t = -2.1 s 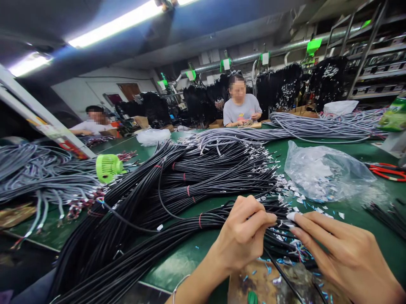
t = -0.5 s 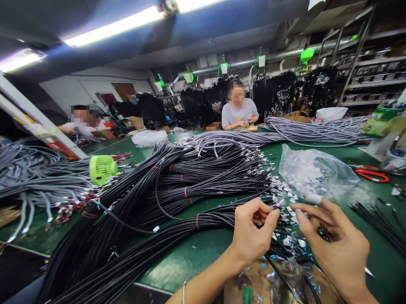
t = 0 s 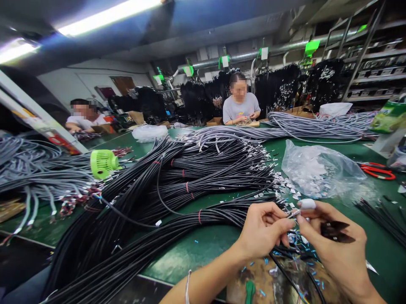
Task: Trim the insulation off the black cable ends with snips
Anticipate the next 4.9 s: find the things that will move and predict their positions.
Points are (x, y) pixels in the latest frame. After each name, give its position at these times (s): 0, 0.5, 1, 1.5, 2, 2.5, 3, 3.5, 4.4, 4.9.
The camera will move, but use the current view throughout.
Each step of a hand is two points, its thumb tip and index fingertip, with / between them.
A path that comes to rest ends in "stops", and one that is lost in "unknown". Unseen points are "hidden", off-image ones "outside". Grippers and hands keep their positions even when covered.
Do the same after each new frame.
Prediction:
black snips: (335, 231) (348, 208) (327, 228) (323, 222) (298, 215) (313, 214) (329, 231) (324, 235) (315, 231) (316, 231)
black cable: (280, 268) (288, 261) (286, 264) (283, 265) (275, 258) (276, 260) (281, 263) (285, 267) (281, 265) (282, 265)
left hand: (302, 220)/(289, 226) (287, 223)/(291, 228) (283, 213)/(288, 225) (284, 213)/(289, 226) (284, 201)/(279, 224) (284, 203)/(279, 226) (288, 217)/(287, 221) (277, 216)/(284, 219) (273, 215)/(280, 217) (271, 215)/(281, 217)
right hand: (298, 216)/(299, 205) (307, 204)/(309, 194) (299, 215)/(295, 217) (295, 213)/(293, 220) (290, 218)/(292, 205) (297, 213)/(294, 207) (294, 218)/(295, 224) (294, 220)/(294, 225) (293, 221)/(282, 209) (292, 220)/(282, 209)

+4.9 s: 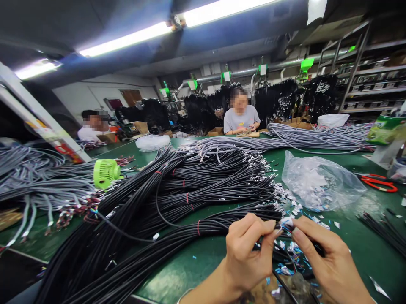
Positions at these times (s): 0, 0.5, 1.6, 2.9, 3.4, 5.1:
black snips: (317, 247) (316, 247) (317, 249) hidden (320, 240) (358, 199)
black cable: (282, 284) (282, 284) (278, 281) (285, 288) (286, 284) (274, 279)
left hand: (271, 229)/(280, 231) (272, 230)/(280, 231) (272, 222)/(276, 238) (284, 229)/(285, 245) (280, 229)/(284, 239) (276, 221)/(277, 243)

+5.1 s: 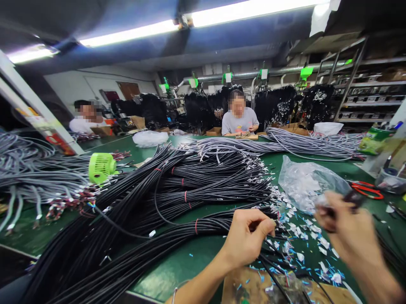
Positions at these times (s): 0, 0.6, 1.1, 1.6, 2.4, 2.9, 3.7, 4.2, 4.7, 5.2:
black snips: (348, 201) (313, 228) (305, 239) (358, 223) (312, 240) (319, 222) (321, 242) (318, 241) (315, 240) (312, 240)
black cable: (271, 274) (274, 276) (274, 279) (271, 278) (276, 280) (277, 279) (277, 280) (272, 274) (270, 274) (273, 275)
left hand: (274, 220)/(275, 241) (283, 230)/(281, 240) (277, 225)/(279, 240) (276, 222)/(278, 238) (280, 226)/(280, 239) (280, 224)/(278, 248) (280, 227)/(278, 253) (274, 224)/(275, 239) (274, 224)/(274, 238) (270, 226)/(274, 224)
right hand: (317, 194)/(324, 214) (288, 225)/(295, 247) (287, 228)/(296, 244) (318, 210)/(318, 212) (291, 227)/(290, 230) (292, 221)/(290, 226) (290, 229)/(286, 233) (290, 226)/(282, 213) (290, 230)/(278, 221) (289, 228)/(280, 221)

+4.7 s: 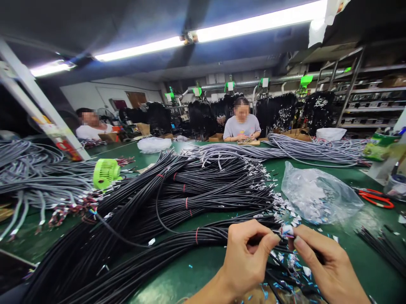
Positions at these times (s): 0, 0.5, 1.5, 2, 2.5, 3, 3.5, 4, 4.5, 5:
black snips: (321, 254) (318, 253) (322, 249) (317, 248) (309, 230) (321, 243) (312, 258) (312, 256) (317, 229) (322, 237)
black cable: (273, 290) (276, 291) (276, 294) (279, 300) (280, 297) (279, 299) stops
left hand: (276, 235)/(277, 250) (273, 237)/(277, 235) (281, 238)/(282, 260) (281, 238)/(281, 252) (281, 238)/(282, 247) (278, 234)/(283, 257) (282, 233)/(281, 250) (279, 230)/(278, 251) (279, 231)/(279, 253) (283, 234)/(281, 257)
right hand: (293, 242)/(281, 231) (293, 239)/(283, 231) (295, 238)/(296, 247) (288, 240)/(292, 243) (288, 236)/(293, 240) (303, 230)/(304, 236) (292, 244)/(289, 249) (286, 240)/(288, 251) (300, 223)/(307, 236) (290, 232)/(294, 249)

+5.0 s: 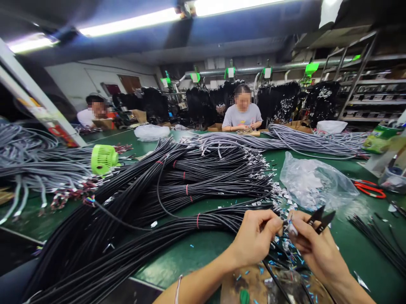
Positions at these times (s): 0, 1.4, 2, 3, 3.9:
black snips: (320, 221) (312, 220) (320, 236) (320, 247) (320, 242)
black cable: (274, 275) (275, 280) (279, 283) stops
left hand: (282, 219)/(279, 238) (281, 215)/(287, 228) (282, 221)/(285, 235) (285, 224)/(283, 231) (290, 231)/(284, 238)
right hand: (288, 217)/(291, 232) (290, 215)/(288, 215) (293, 224)/(290, 211) (294, 226)/(297, 217) (295, 225)/(295, 212)

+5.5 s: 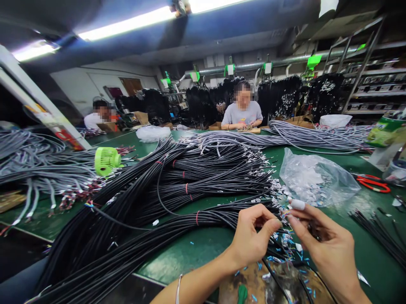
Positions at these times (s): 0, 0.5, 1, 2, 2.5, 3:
black snips: (315, 230) (316, 228) (314, 230) (310, 234) (326, 220) (314, 221)
left hand: (282, 220)/(277, 231) (283, 222)/(277, 233) (281, 221)/(272, 230) (279, 217)/(273, 222) (275, 240)/(273, 239) (272, 230)/(269, 230)
right hand: (290, 219)/(292, 204) (289, 219)/(291, 203) (291, 220)/(293, 203) (289, 222)/(294, 201) (301, 204)/(305, 209) (293, 209)/(293, 218)

